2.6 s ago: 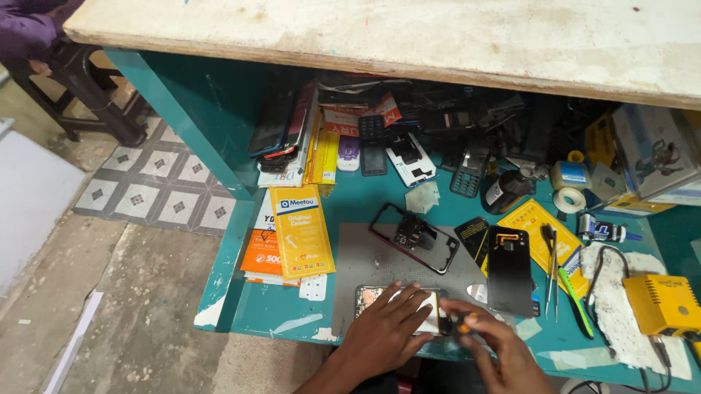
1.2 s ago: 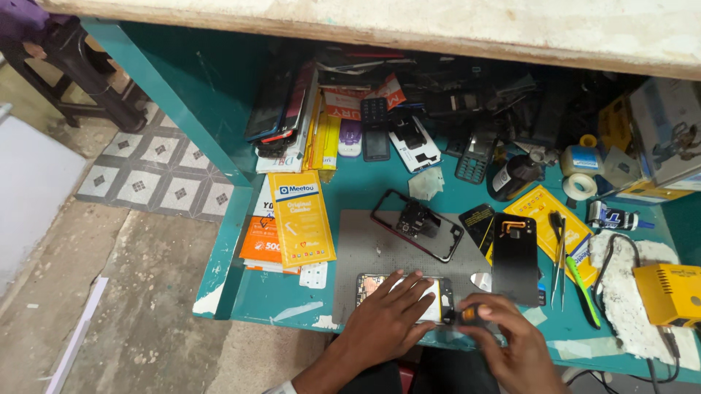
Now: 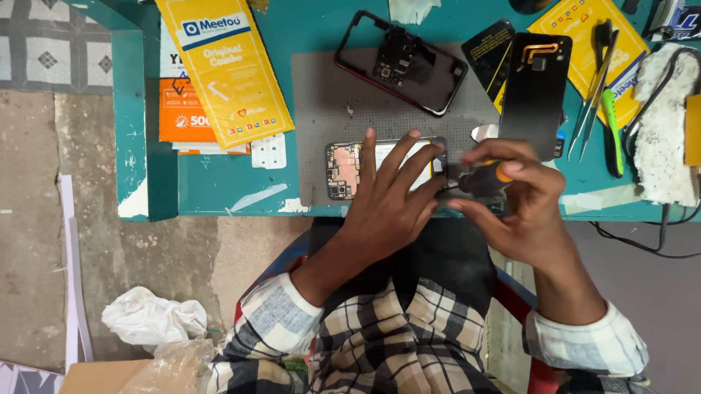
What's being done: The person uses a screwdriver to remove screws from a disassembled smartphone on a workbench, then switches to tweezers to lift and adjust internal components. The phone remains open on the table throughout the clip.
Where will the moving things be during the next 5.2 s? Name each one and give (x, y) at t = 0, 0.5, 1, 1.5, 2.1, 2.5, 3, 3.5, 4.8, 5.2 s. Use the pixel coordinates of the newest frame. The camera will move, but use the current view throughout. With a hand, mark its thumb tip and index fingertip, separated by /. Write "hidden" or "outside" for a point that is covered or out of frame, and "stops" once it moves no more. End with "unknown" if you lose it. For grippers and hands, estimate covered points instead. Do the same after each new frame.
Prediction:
black and orange screwdriver: (482, 180) (479, 185) (472, 187) (472, 187) (475, 195) (577, 170) (535, 152) (522, 154) (495, 147) (491, 147)
left hand: (439, 203)/(438, 180) (443, 200)/(441, 184) (440, 198)/(436, 189) (437, 201)/(435, 194) (440, 199)/(429, 198) (442, 194)/(426, 201) (362, 126)/(354, 122) (339, 113)/(339, 108) (418, 207)/(402, 155) (416, 210)/(400, 155)
right hand: (459, 199)/(505, 163) (479, 199)/(502, 172) (452, 203)/(484, 180) (457, 212)/(485, 184) (467, 215)/(491, 190) (535, 179)/(628, 161) (501, 169)/(588, 145) (493, 172)/(576, 142) (462, 160)/(531, 135) (458, 160)/(527, 137)

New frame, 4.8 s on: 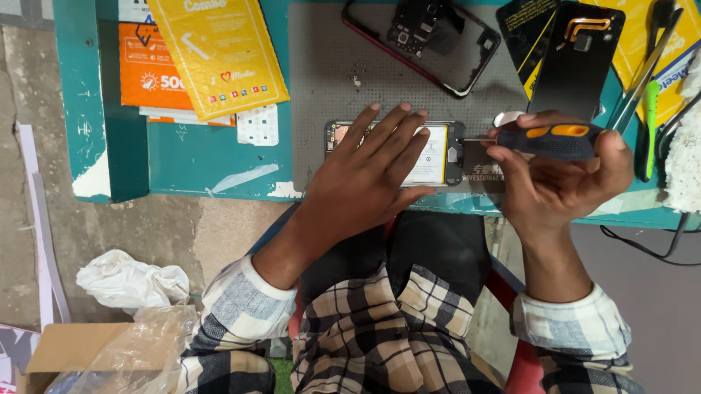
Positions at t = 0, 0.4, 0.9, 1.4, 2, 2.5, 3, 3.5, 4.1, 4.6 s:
black and orange screwdriver: (542, 139) (537, 140) (532, 140) (523, 137) (506, 131) (510, 124) (508, 134) (498, 160) (522, 150) (526, 147)
left hand: (432, 197)/(421, 134) (430, 200)/(418, 134) (428, 201)/(416, 134) (425, 200)/(415, 135) (425, 196)/(412, 132) (427, 201)/(416, 133) (425, 200)/(420, 140) (432, 209)/(429, 150) (432, 202)/(427, 140) (432, 200)/(427, 136)
right hand: (493, 145)/(601, 136) (488, 145)/(596, 139) (487, 147)/(587, 142) (488, 141)/(567, 128) (495, 134)/(535, 109) (473, 138)/(548, 112) (469, 158)/(543, 128) (468, 170)/(507, 132) (468, 162)/(555, 112) (491, 164)/(547, 122)

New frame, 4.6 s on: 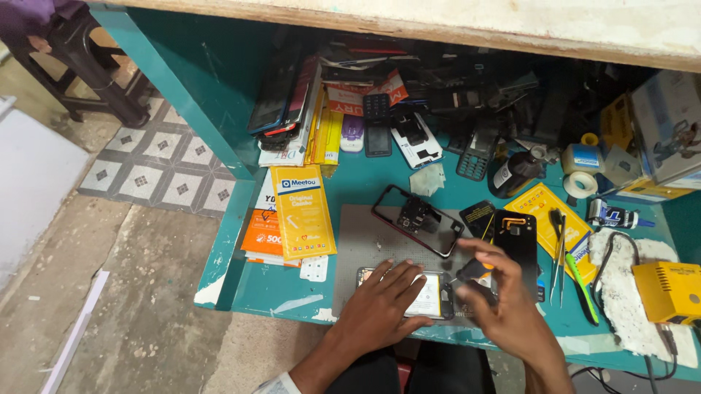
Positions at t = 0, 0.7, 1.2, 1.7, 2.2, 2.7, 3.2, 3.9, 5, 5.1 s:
left hand: (431, 325)/(421, 278) (433, 321)/(425, 274) (431, 319)/(423, 272) (431, 324)/(422, 277) (430, 327)/(421, 280) (431, 322)/(422, 276) (428, 324)/(420, 278) (439, 292)/(439, 281) (444, 294)/(426, 279) (443, 294)/(425, 278)
right hand: (461, 285)/(477, 251) (448, 276)/(474, 244) (452, 273)/(479, 243) (453, 281)/(478, 244) (449, 291)/(476, 255) (456, 284)/(479, 249) (455, 288)/(483, 251) (455, 288)/(492, 252) (454, 287)/(488, 254) (450, 289)/(490, 258)

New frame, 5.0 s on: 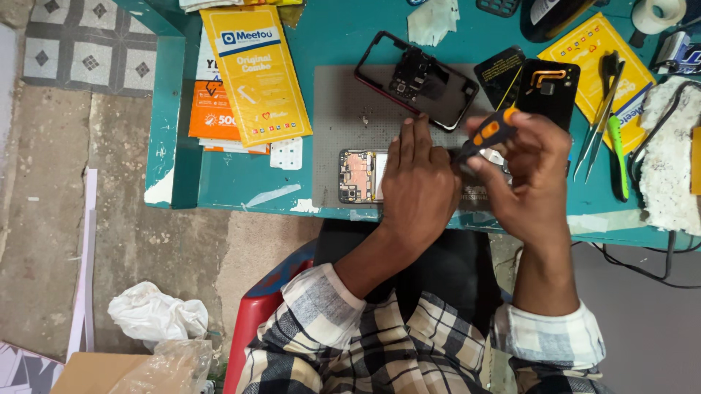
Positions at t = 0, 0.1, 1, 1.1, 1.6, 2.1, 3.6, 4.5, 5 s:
black and orange screwdriver: (489, 134) (492, 135) (563, 152) (563, 151) (552, 154) (514, 140) (489, 134) stops
silver metal tweezers: (597, 126) (597, 126) (597, 126) (597, 126) (597, 126) (597, 126) hidden (539, 248) (477, 249)
left hand: (452, 170)/(432, 153) (451, 170)/(431, 152) (443, 155)/(423, 139) (412, 142)/(401, 132) (359, 120)/(354, 113) (425, 204)/(423, 163) (428, 217)/(420, 165) stops
right hand: (465, 164)/(518, 121) (459, 167)/(520, 127) (526, 162)/(617, 154) (526, 163)/(615, 155) (519, 170)/(599, 156) (493, 161)/(512, 125) (553, 145)/(562, 134) (513, 244)/(540, 248) (466, 246)/(482, 254)

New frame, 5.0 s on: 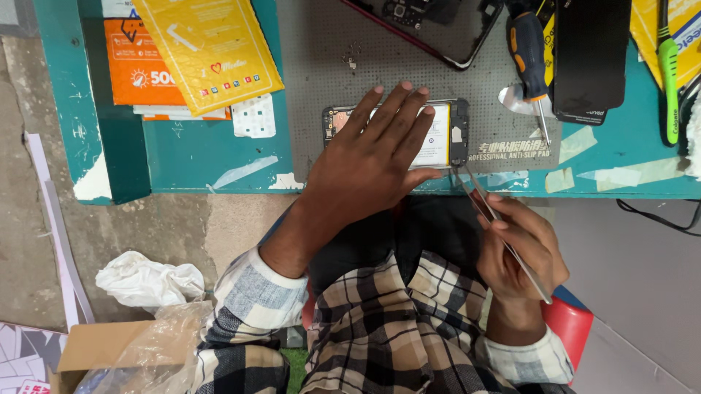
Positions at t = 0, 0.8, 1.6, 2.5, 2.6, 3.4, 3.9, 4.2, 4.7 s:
silver metal tweezers: (504, 235) (461, 233) (482, 241) (506, 226) (506, 226) (472, 217) (471, 217) (475, 221) (499, 226)
left hand: (440, 180)/(426, 110) (439, 178)/(427, 108) (446, 174)/(449, 112) (442, 176)/(450, 111) (444, 175)/(450, 110) (448, 166)/(443, 115) (444, 162)/(443, 115) (447, 161)/(446, 93) (457, 160)/(448, 77)
right hand: (484, 210)/(505, 225) (441, 225)/(449, 239) (448, 241)/(462, 242) (491, 209)/(494, 217) (492, 209)/(494, 218) (435, 224)/(444, 226) (435, 227)/(445, 227) (437, 230)/(448, 227) (466, 240)/(474, 229)

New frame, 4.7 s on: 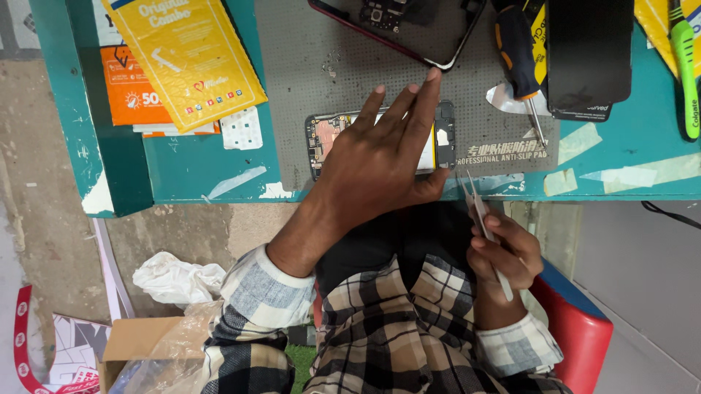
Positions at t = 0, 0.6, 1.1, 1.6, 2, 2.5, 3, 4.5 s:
silver metal tweezers: (487, 235) (482, 232) (483, 234) (500, 227) (507, 226) (481, 192) (467, 188) (485, 187)
left hand: (449, 162)/(428, 77) (446, 161)/(432, 88) (448, 164)/(436, 92) (450, 165)/(451, 104) (455, 169)/(451, 98) (451, 170)/(439, 97) (447, 180)/(428, 91) (432, 171)/(426, 89)
right hand: (465, 245)/(476, 232) (462, 243)/(472, 229) (462, 247)/(473, 232) (484, 237)/(497, 232) (505, 213)/(508, 221) (473, 189)/(480, 170) (463, 179)/(459, 149) (467, 170)/(471, 153)

